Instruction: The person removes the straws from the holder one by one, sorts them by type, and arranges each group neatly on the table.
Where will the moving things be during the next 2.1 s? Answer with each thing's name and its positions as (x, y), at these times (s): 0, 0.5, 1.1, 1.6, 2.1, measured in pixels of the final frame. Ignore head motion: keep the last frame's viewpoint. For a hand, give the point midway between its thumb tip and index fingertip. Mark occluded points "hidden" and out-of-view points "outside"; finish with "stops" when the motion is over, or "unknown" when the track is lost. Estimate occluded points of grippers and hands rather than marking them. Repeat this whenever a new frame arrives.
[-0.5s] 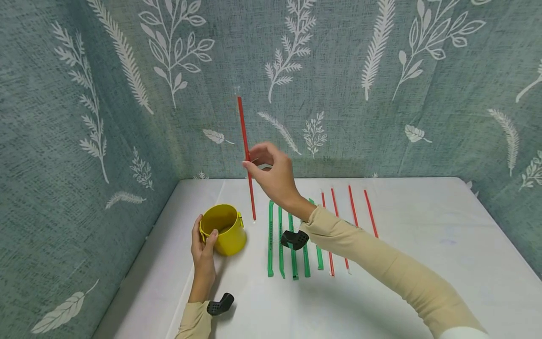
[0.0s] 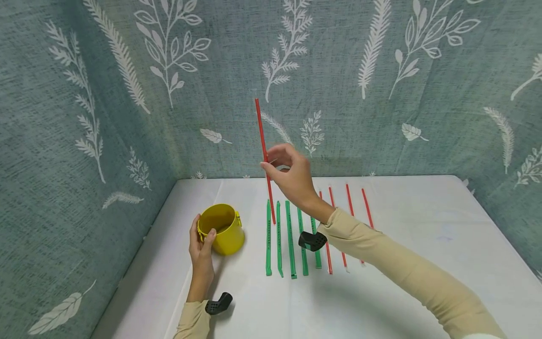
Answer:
red wrapped straw: (266, 161) (288, 166) (315, 181) (344, 195) (363, 207)
right hand: (258, 159) (281, 162) (305, 175) (333, 185) (353, 194)

